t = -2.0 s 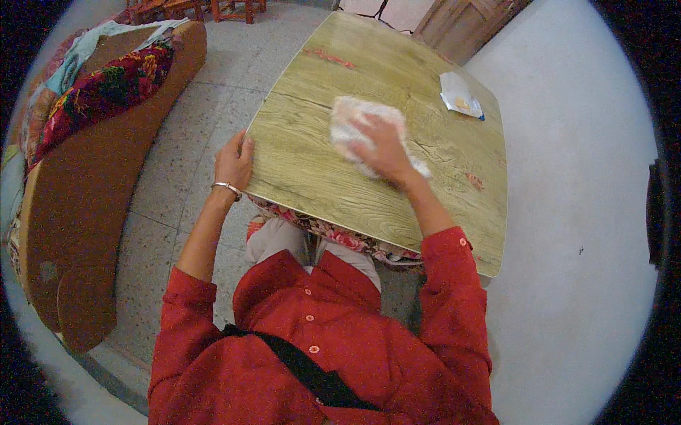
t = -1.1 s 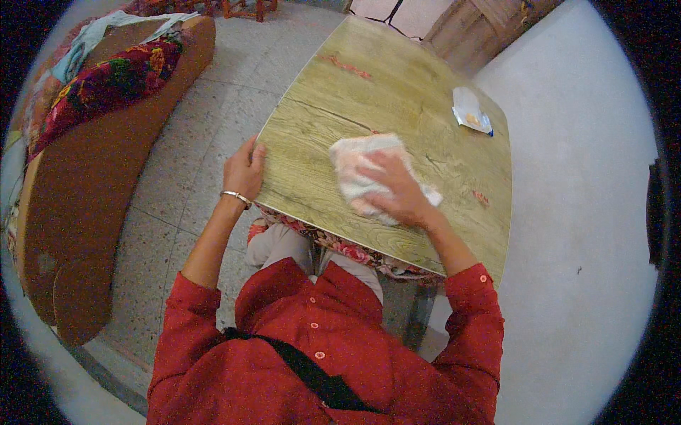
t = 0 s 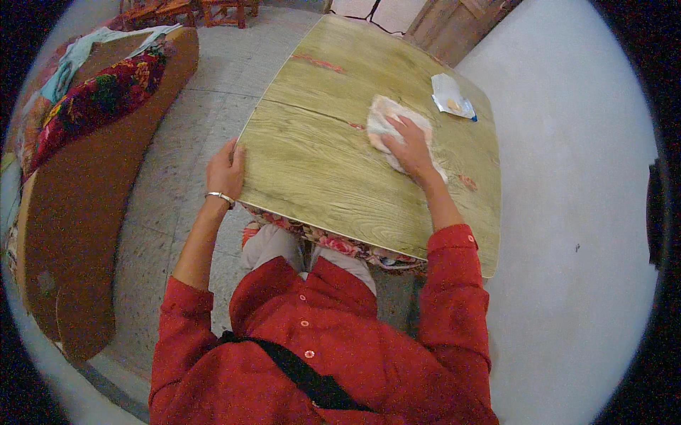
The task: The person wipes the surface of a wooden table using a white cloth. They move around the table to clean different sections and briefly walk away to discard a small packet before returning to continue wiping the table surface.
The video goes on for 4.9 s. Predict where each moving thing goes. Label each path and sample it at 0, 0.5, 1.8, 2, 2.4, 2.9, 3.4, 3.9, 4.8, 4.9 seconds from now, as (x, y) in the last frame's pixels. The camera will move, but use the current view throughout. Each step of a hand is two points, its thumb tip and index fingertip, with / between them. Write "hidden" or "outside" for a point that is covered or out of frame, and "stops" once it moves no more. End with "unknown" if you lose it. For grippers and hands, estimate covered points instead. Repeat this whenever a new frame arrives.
white and peach cloth: (401, 133) (411, 187) (436, 227) (471, 198) (443, 221) (483, 204) (489, 203) (482, 239) (460, 184) (469, 174)
left hand: (241, 148)/(237, 140) (237, 149)/(233, 140) (229, 150)/(226, 143) (230, 149)/(227, 144) (228, 149)/(223, 145) (226, 149)/(225, 142) (222, 150)/(219, 146) (218, 153)/(213, 143) (224, 153)/(219, 147) (227, 153)/(223, 147)
right hand: (383, 139)/(388, 119) (402, 203)/(402, 175) (420, 245)/(427, 218) (458, 203)/(467, 186) (427, 234)/(437, 209) (469, 206)/(479, 192) (485, 208)/(493, 196) (471, 246)/(480, 229) (450, 192)/(454, 172) (456, 178)/(462, 161)

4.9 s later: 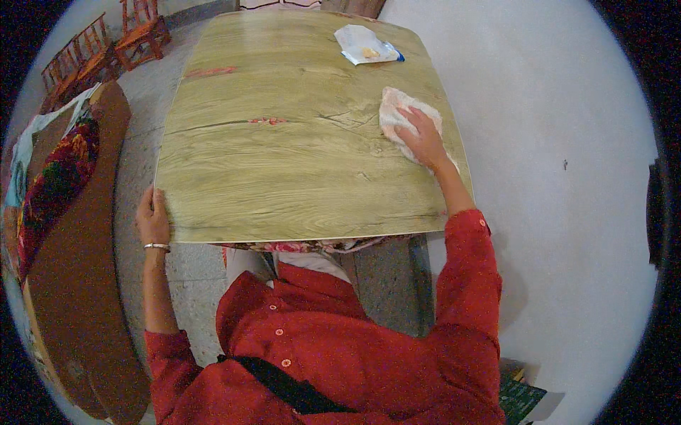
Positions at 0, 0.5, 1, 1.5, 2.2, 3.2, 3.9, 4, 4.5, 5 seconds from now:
white and peach cloth: (411, 123) (297, 156) (316, 116) (400, 185) (428, 188) (364, 143) (444, 149) (442, 166) (436, 127) (340, 179)
right hand: (395, 132)/(398, 111) (289, 180)/(277, 154) (298, 130)/(294, 106) (388, 206)/(388, 176) (416, 203)/(418, 175) (358, 161)/(354, 132) (436, 157)/(441, 139) (434, 175)/(437, 156) (428, 131)/(433, 116) (336, 202)/(324, 173)

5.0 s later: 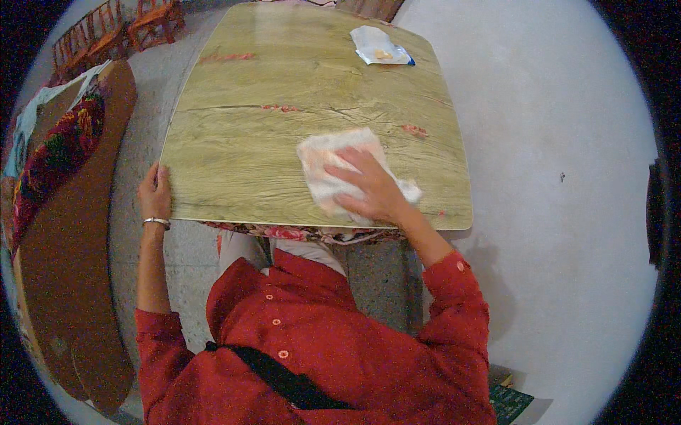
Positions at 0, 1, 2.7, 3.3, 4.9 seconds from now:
white and peach cloth: (346, 173) (375, 194) (208, 113) (361, 154) (383, 145)
small yellow snack piece: (382, 54) (382, 54) (382, 54) (382, 54) (329, 81)
left hand: (162, 168)/(160, 162) (170, 163)/(168, 159) (175, 162)/(171, 153) (220, 144)/(208, 125) (263, 153)/(249, 118)
right hand: (341, 196)/(331, 166) (369, 218)/(361, 186) (207, 123)/(204, 102) (354, 171)/(346, 147) (339, 93)/(340, 78)

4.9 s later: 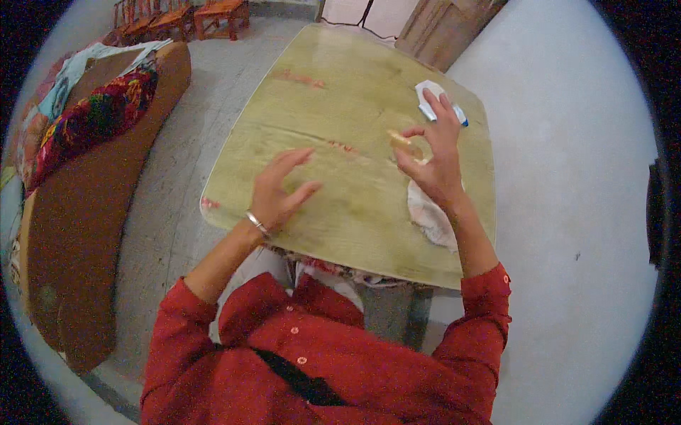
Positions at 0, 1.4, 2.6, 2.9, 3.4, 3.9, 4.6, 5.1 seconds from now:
white and peach cloth: (431, 212) (412, 216) (464, 199) (422, 184) (478, 184) (484, 221) (468, 254) (471, 202)
left hand: (313, 187)/(307, 148) outside (223, 171)/(214, 146) (228, 170)/(215, 149) (227, 171)/(216, 147) (228, 168)/(217, 147) stops
right hand: (403, 149)/(408, 136) (419, 228)/(429, 207) (452, 204)/(465, 189) (404, 196)/(416, 173) (466, 182)/(478, 172) (473, 226)/(484, 213) (450, 261)/(464, 244) (451, 197)/(467, 184)

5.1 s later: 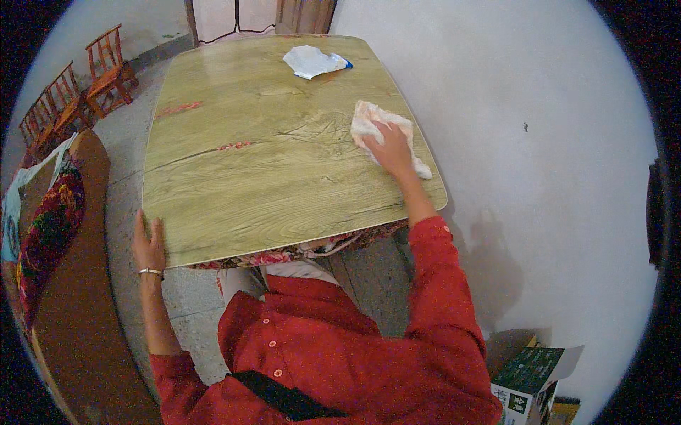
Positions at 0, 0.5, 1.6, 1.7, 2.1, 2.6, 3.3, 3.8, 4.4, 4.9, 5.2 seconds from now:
white and peach cloth: (383, 133) (347, 178) (360, 188) (372, 165) (312, 203) (375, 166) (276, 129) (314, 147) (225, 183) (200, 113) (177, 164)
left hand: (155, 221)/(140, 209) (155, 221)/(140, 211) (155, 225)/(138, 215) (156, 222)/(139, 212) (153, 222)/(138, 213) (155, 221)/(138, 211) (160, 222)/(144, 211) (166, 222)/(146, 212) (171, 218)/(151, 209) (179, 219)/(159, 210) (172, 212)/(155, 207)
right hand: (361, 139)/(371, 119) (344, 203)/(341, 178) (357, 191)/(367, 170) (365, 167)/(377, 150) (313, 205)/(315, 184) (374, 166)/(380, 149) (273, 130)/(279, 112) (313, 147)/(315, 127) (230, 179)/(215, 165) (198, 113)/(198, 99) (178, 165)/(166, 154)

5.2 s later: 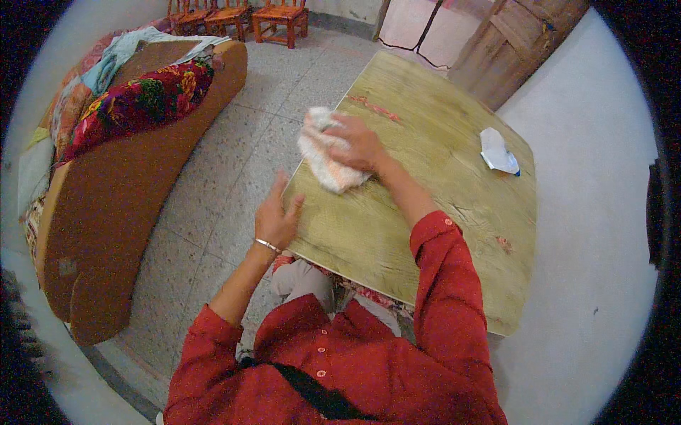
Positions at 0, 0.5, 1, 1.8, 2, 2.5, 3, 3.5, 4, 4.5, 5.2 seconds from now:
white and peach cloth: (332, 151) (388, 283) (504, 293) (466, 279) (469, 275) (464, 258) (466, 260) (473, 258) (468, 267) stops
red plastic stool: hidden hidden hidden hidden hidden hidden hidden (395, 383) (395, 383) (338, 384) (298, 387)
left hand: (301, 196)/(281, 174) (276, 200)/(276, 184) (264, 204)/(266, 184) (264, 208)/(267, 189) (267, 209)/(270, 190) (268, 213)/(268, 190) (275, 230)/(273, 206) (292, 245)/(281, 199) (288, 237)/(282, 190) (261, 227)/(271, 178) (304, 157)/(329, 121)
right hand: (333, 154)/(327, 132) (392, 286)/(392, 264) (502, 290)/(513, 280) (467, 279)/(479, 260) (470, 273)/(481, 256) (468, 259)/(476, 240) (472, 273)/(478, 253) (467, 268)/(484, 255) (444, 359)/(464, 362) (315, 343)/(319, 346) (287, 333)/(286, 339)

